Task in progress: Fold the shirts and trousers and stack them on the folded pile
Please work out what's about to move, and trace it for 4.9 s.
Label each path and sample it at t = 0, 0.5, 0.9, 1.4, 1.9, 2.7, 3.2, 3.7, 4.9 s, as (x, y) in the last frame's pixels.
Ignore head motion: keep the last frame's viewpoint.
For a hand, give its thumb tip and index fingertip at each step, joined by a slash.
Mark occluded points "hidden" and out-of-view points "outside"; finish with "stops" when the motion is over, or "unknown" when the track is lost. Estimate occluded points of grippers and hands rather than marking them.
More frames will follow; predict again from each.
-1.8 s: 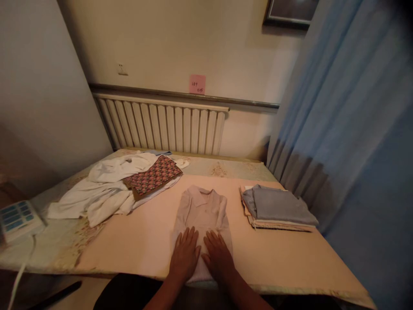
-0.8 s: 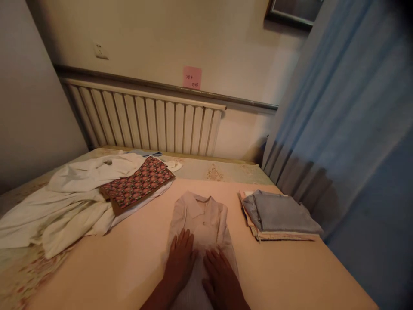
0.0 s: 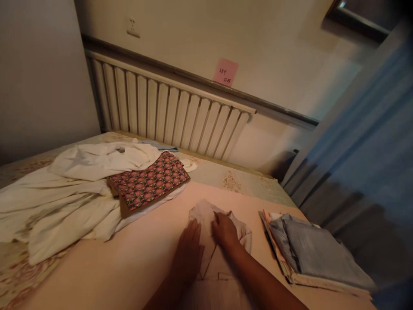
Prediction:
pale pink collared shirt: (213, 257) (213, 256) (214, 257) (215, 256) (215, 261) (220, 267) (220, 272) (219, 272) (215, 266)
left hand: (197, 245)/(201, 226) (198, 244)/(202, 227) (197, 233)/(199, 222) (197, 234)/(198, 233) (188, 229)/(188, 232) stops
right hand: (216, 222)/(214, 216) (211, 214)/(209, 214) (196, 221)/(191, 219) (210, 211)/(209, 209) (214, 212)/(211, 211) (222, 219)/(218, 221) (226, 221)/(225, 224) (214, 218)/(211, 212) (198, 203)/(193, 205)

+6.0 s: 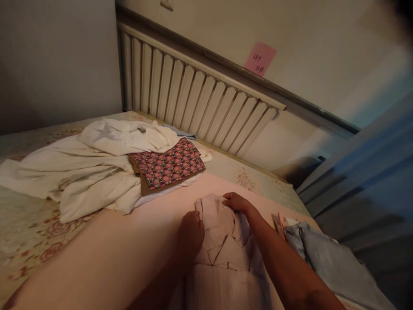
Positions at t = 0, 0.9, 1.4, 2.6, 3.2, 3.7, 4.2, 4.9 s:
pale pink collared shirt: (222, 257) (221, 257) (228, 260) (227, 257) (228, 258) (228, 257) (230, 259) (231, 259)
left hand: (198, 221)/(200, 215) (200, 224)/(204, 222) (201, 222)/(204, 221) (201, 223)/(204, 223) (202, 223)/(205, 224) (202, 222)/(205, 223) (220, 238)/(225, 233) (227, 258)/(228, 260)
right hand: (224, 204)/(224, 207) (213, 197)/(209, 191) (256, 207)/(252, 206) (244, 203)/(242, 204) (249, 213)/(241, 211) (246, 218)/(238, 215) (240, 233)/(234, 227) (242, 224)/(238, 222)

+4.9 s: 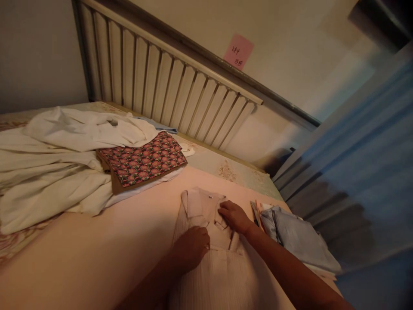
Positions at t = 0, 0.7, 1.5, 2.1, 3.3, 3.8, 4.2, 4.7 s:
right hand: (222, 214)/(219, 213) (223, 210)/(220, 212) (222, 210)/(216, 205) (227, 197)/(221, 194) (229, 194)/(227, 190) (219, 208)/(222, 215) (222, 205)/(224, 208) (209, 209)/(207, 209)

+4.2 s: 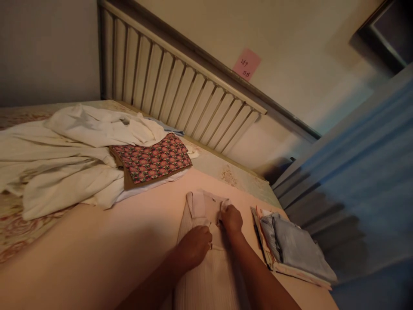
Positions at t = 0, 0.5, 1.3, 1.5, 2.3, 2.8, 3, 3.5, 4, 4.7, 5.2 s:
left hand: (208, 245)/(209, 248) (207, 244)/(209, 247) (217, 247)/(218, 230) (216, 246)/(218, 230) (216, 245)/(218, 230) stops
right hand: (225, 208)/(226, 211) (213, 210)/(210, 210) (224, 205)/(220, 205) (229, 197)/(230, 200) (222, 195)/(221, 192) (222, 197)/(227, 200) (223, 193)/(222, 195) (224, 199)/(226, 202) (229, 202)/(230, 205) (236, 206)/(231, 205) (225, 200)/(225, 198)

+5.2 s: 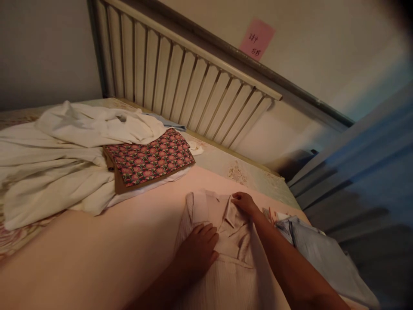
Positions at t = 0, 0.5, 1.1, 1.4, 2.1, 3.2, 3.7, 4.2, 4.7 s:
pale pink collared shirt: (217, 252) (216, 253) (219, 265) (219, 268) (224, 276) (220, 286) (221, 282) (216, 277) (219, 280)
left hand: (219, 253)/(222, 238) (218, 252)/(221, 238) outside outside outside outside/(217, 293) (212, 307)/(216, 281) stops
right hand: (233, 201)/(232, 198) (251, 213)/(248, 210) (282, 309)/(273, 301) outside/(273, 301) outside unknown

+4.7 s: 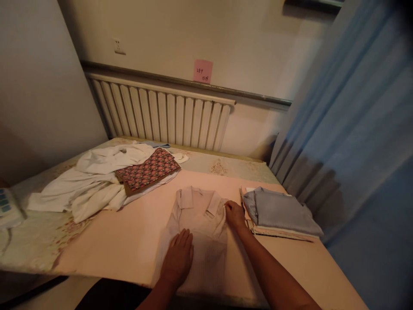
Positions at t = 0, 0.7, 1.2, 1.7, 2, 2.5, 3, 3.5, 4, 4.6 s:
left hand: (190, 246)/(194, 235) (190, 246)/(194, 235) (189, 246)/(193, 235) (189, 246)/(194, 235) (190, 246)/(194, 235) (189, 246)/(193, 235) (189, 246)/(193, 235) (189, 246)/(193, 235) (190, 245)/(194, 235) (217, 251)/(223, 237)
right hand: (229, 206)/(225, 207) (228, 207)/(231, 205) (220, 202)/(222, 203) (214, 202)/(215, 201) (218, 209)/(215, 208) (219, 221)/(215, 217) (220, 223)/(214, 222) (214, 221)/(210, 222) (219, 227)/(214, 223) (218, 231)/(212, 224)

